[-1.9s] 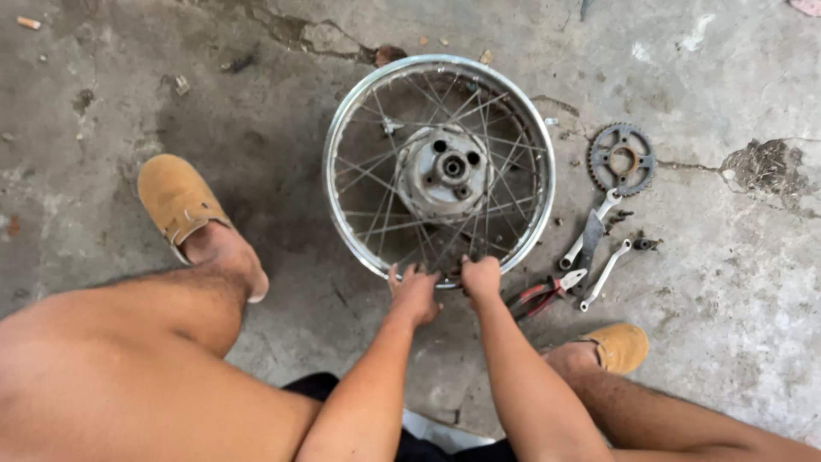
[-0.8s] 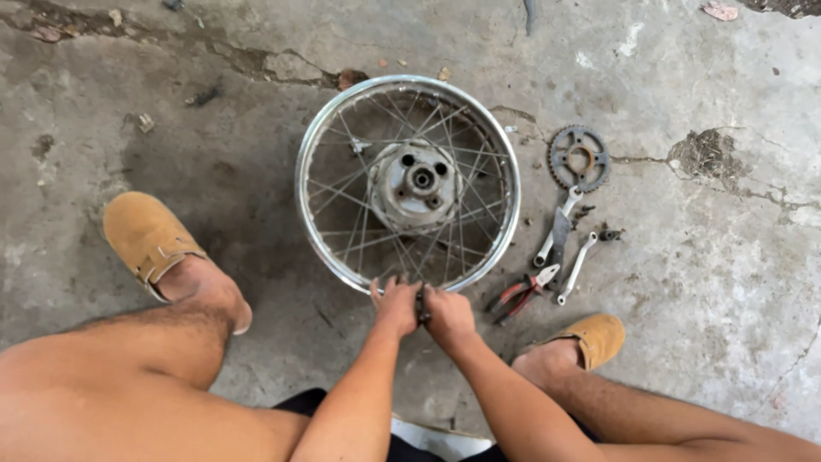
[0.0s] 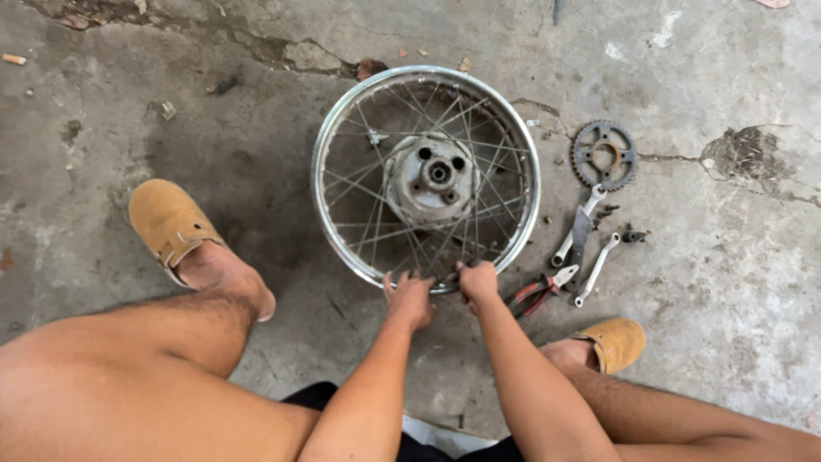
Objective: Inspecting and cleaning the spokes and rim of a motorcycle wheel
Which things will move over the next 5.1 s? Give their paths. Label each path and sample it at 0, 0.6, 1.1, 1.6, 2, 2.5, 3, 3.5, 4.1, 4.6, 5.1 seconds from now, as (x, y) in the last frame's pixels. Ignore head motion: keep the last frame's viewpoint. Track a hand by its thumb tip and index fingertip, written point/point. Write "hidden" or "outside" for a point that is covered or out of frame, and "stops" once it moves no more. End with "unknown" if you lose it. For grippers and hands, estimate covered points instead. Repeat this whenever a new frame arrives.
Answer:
small dark scouring pad: (467, 266) (465, 276) (462, 271) (469, 269) (472, 266) (466, 265) (439, 279) (471, 256) (458, 266) (467, 257) (438, 278)
left hand: (432, 309)/(433, 283) (431, 306)/(432, 283) (427, 300)/(429, 284) (434, 300)/(439, 285) (447, 298)/(443, 283) (431, 287)/(433, 278) (429, 283)/(436, 272) (436, 284)/(433, 272) (431, 285)/(434, 272) (429, 285)/(434, 270) (421, 283)/(434, 266)
right hand: (455, 266)/(459, 275) (458, 274)/(461, 281) (453, 272)/(455, 277) (460, 271)/(460, 279) (464, 270)/(464, 283) (449, 267)/(457, 275) (440, 291)/(441, 271) (458, 260)/(460, 270) (450, 268)/(463, 277) (458, 255)/(458, 265) (436, 286)/(440, 271)

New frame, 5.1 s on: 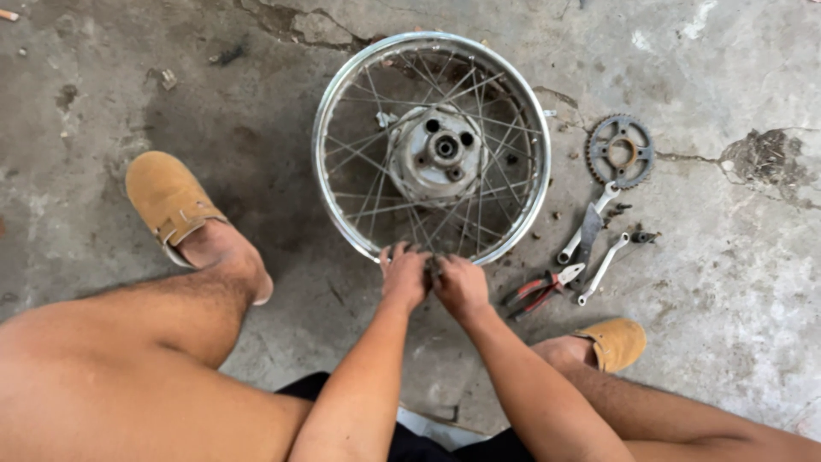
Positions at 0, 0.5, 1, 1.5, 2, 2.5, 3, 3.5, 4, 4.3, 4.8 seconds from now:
small dark scouring pad: (436, 268) (474, 244) (468, 245) (466, 257) (474, 255) (467, 248) (458, 263) (468, 248) (438, 272) (477, 253) (466, 240)
left hand: (419, 273)/(433, 256) (437, 275)/(434, 258) (438, 275)/(432, 256) (431, 272)/(433, 254) (433, 272)/(433, 255) (438, 272)/(433, 254) (433, 273)/(435, 257) (438, 273)/(434, 260) (427, 272)/(436, 260) (435, 273)/(435, 260) (438, 274)/(435, 259)
right hand: (434, 277)/(439, 261) (461, 244)/(464, 253) (458, 243)/(464, 255) (456, 253)/(460, 264) (468, 248)/(467, 262) (458, 244)/(462, 260) (444, 265)/(451, 273) (460, 246)/(462, 255) (437, 285)/(440, 265) (470, 247)/(467, 260) (454, 243)/(459, 256)

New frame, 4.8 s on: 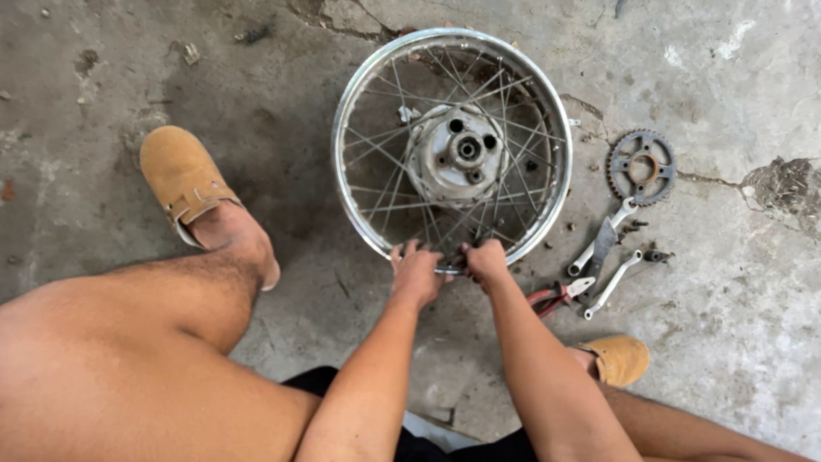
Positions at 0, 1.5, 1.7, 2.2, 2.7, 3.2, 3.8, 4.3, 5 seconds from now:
small dark scouring pad: (475, 246) (474, 252) (476, 254) (470, 266) (484, 250) (453, 275) (480, 249) (455, 269) (477, 246)
right hand: (463, 248)/(466, 262) (463, 248)/(465, 262) (468, 249)/(466, 267) (456, 268)/(466, 271) (475, 246)/(475, 264) (455, 278)/(454, 268) (472, 246)/(471, 259) (450, 271)/(456, 273) (468, 246)/(470, 257)

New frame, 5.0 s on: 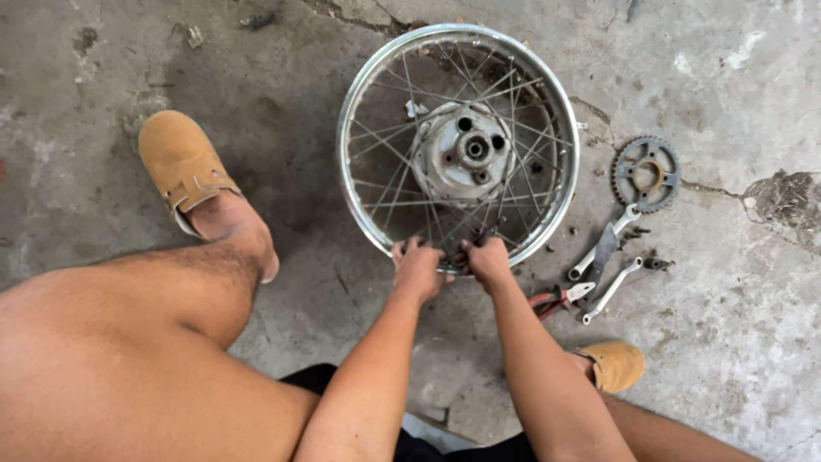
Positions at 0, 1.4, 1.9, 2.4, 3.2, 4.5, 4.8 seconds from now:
small dark scouring pad: (476, 244) (452, 264) (479, 258) (478, 245) (477, 250) (484, 261) (482, 252)
right hand: (467, 244)/(468, 255) (450, 273)/(450, 263) (467, 251)/(470, 256) (467, 247)/(470, 253) (470, 248)/(469, 255) (465, 258)/(469, 267) (467, 255)/(470, 257)

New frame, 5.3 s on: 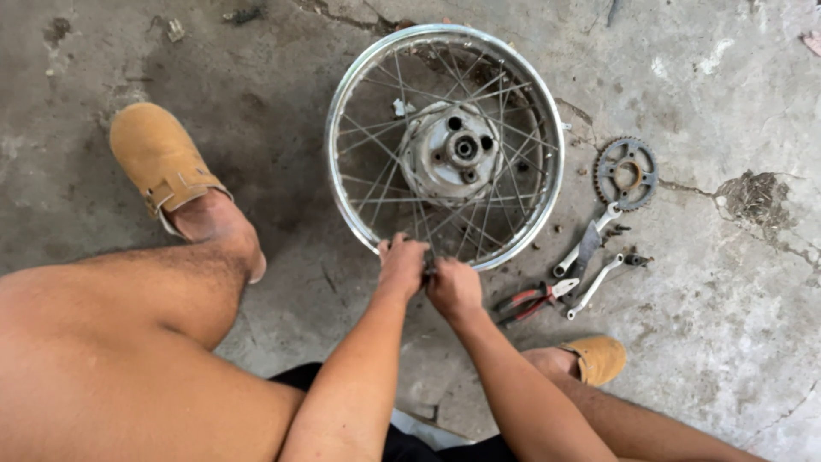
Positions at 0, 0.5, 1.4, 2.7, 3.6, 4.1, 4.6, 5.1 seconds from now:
small dark scouring pad: (431, 266) (464, 245) (451, 270) (465, 252) (458, 261) (460, 273) (467, 259) (474, 244)
left hand: (419, 264)/(428, 248) (433, 275)/(428, 258) (426, 273)/(432, 255) (424, 269)/(429, 258) (420, 272)/(429, 261) (421, 272)/(428, 261) (429, 272)/(434, 262) (442, 278)/(434, 259)
right hand: (433, 276)/(438, 271) (453, 248)/(459, 253) (439, 270)/(447, 272) (450, 246)/(454, 256) (447, 264)/(445, 265) (445, 265)/(447, 275) (456, 253)/(456, 260) (463, 240)/(462, 254)

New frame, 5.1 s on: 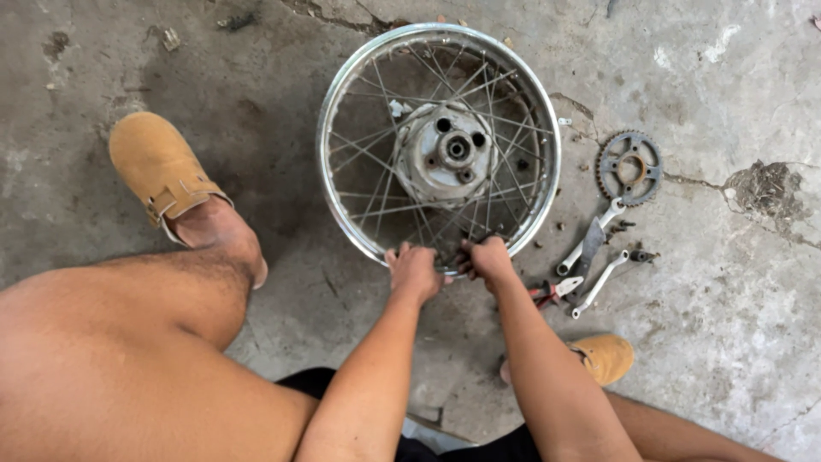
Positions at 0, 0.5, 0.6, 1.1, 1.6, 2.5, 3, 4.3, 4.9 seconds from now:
small dark scouring pad: (476, 245) (470, 255) (457, 267) (433, 270) (443, 274) (475, 247) (456, 270) (482, 256) (477, 244)
left hand: (445, 280)/(436, 261) (430, 270)/(434, 257) (428, 270)/(434, 256) (421, 276)/(438, 255) (431, 276)/(435, 256) (440, 283)/(434, 260) (425, 281)/(433, 263) (441, 280)/(437, 259) (442, 280)/(434, 266)
right hand: (465, 242)/(464, 255) (463, 250)/(466, 261) (449, 262)/(448, 265) (441, 274)/(443, 264) (441, 287)/(446, 264) (464, 248)/(463, 265) (439, 264)/(453, 276) (473, 248)/(473, 258) (466, 247)/(465, 263)

